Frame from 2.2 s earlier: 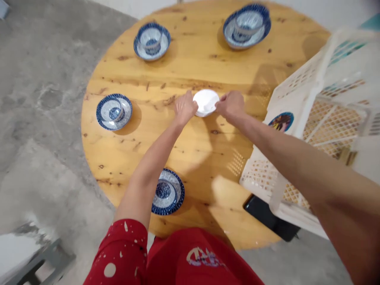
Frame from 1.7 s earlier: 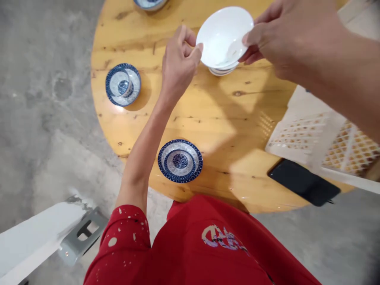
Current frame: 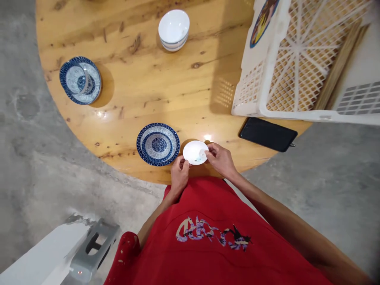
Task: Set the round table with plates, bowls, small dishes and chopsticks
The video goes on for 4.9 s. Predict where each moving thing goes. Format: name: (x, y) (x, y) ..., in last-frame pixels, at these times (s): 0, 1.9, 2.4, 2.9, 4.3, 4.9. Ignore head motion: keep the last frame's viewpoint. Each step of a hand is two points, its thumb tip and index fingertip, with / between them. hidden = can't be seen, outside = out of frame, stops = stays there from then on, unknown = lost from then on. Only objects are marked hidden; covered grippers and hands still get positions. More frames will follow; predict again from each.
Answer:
small white dish with green motif: (174, 26) (171, 34) (159, 56) (144, 85) (105, 117) (102, 119)
left hand: (187, 161)/(188, 159) (158, 41)/(160, 40) unknown
right hand: (206, 152)/(205, 152) (183, 39)/(186, 35) unknown

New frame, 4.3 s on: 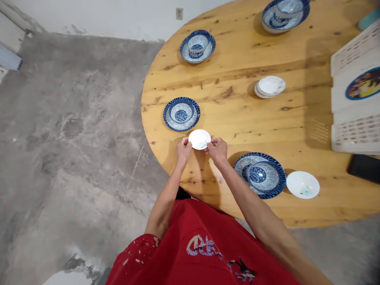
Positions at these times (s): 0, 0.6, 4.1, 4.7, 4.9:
left hand: (190, 143)/(192, 140) (184, 143)/(186, 142) (136, 136)/(141, 136) (116, 116)/(122, 116) (131, 95)/(136, 97)
right hand: (206, 144)/(209, 142) (200, 148)/(203, 146) (244, 129)/(243, 128) (163, 117)/(165, 118) (160, 107)/(161, 109)

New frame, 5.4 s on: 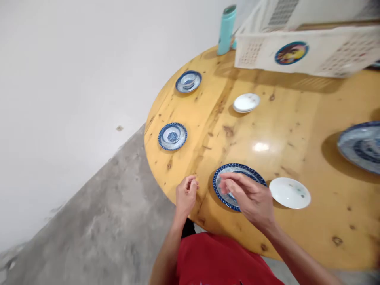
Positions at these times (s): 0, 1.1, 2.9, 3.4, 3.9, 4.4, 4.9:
small white dish with grey pattern: (246, 101) (246, 101) (252, 100) (253, 98) (206, 142) (192, 150) (191, 151)
left hand: (194, 180)/(196, 179) (164, 120)/(167, 122) (236, 94)/(245, 95) (239, 92)/(242, 96) (205, 132)/(201, 133) (191, 140)/(189, 137) (194, 136)/(190, 135)
right hand: (227, 180)/(220, 180) (180, 151)/(182, 153) (258, 109)/(258, 111) (249, 114)/(251, 113) (206, 151)/(209, 151) (190, 158)/(193, 159) (189, 158)/(191, 158)

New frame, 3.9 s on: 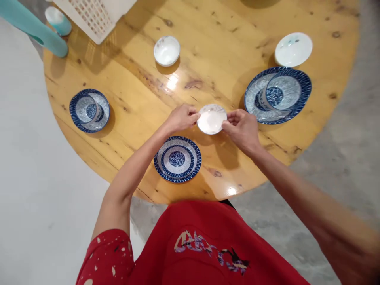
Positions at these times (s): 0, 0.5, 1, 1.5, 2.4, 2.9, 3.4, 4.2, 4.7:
small white dish with grey pattern: (212, 119) (214, 142) (211, 144) (212, 146) (212, 146) (212, 146) (208, 144) (202, 143) (202, 145)
blue patterned plate with bowl: (178, 159) (178, 159) (178, 159) (179, 160) (174, 160) (173, 162) stops
left hand: (198, 115)/(196, 122) (198, 138)/(194, 140) (195, 132)/(191, 137) (156, 162)/(157, 165) (154, 165)/(149, 172) (153, 165)/(150, 171) (140, 157)/(143, 157) (142, 158)/(144, 156) (142, 163)/(145, 162)
right hand: (223, 124)/(223, 120) (224, 147)/(223, 143) (223, 149)/(222, 146) (221, 152)/(223, 147) (222, 153)/(224, 147) (223, 153)/(223, 148) (219, 150)/(218, 146) (214, 149)/(212, 147) (218, 150)/(217, 150)

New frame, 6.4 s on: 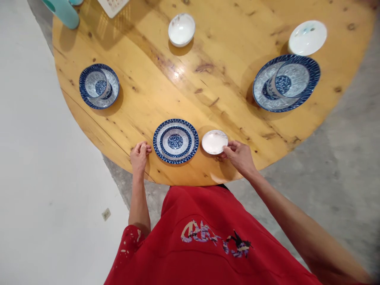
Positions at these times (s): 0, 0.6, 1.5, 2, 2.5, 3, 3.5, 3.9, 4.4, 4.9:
small white floral dish: (181, 30) (181, 30) (147, 86) (131, 110) (123, 120) (123, 120) (122, 121) (122, 119) (114, 118) (112, 117)
left hand: (145, 143)/(148, 143) (145, 95)/(149, 96) (161, 74)/(162, 82) (130, 118)/(136, 123) (101, 114)/(107, 118) (100, 107)/(106, 109) (97, 103)/(105, 106) (112, 126)/(117, 130) (106, 125)/(112, 124) (105, 124)/(110, 123)
right hand: (223, 148)/(222, 148) (226, 97)/(225, 99) unknown

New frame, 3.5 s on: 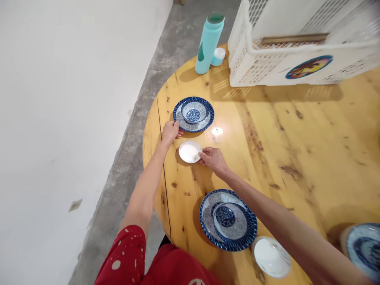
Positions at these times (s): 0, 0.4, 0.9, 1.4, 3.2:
small white floral dish: (190, 151) (190, 150) (185, 144) stops
left hand: (179, 121)/(181, 127) (177, 148)/(177, 153) (172, 143)/(176, 145) (172, 141)/(175, 143) (136, 191)/(139, 187)
right hand: (200, 154)/(199, 155) (200, 153)/(199, 154) (193, 150)/(192, 151) (192, 148)/(191, 150) outside

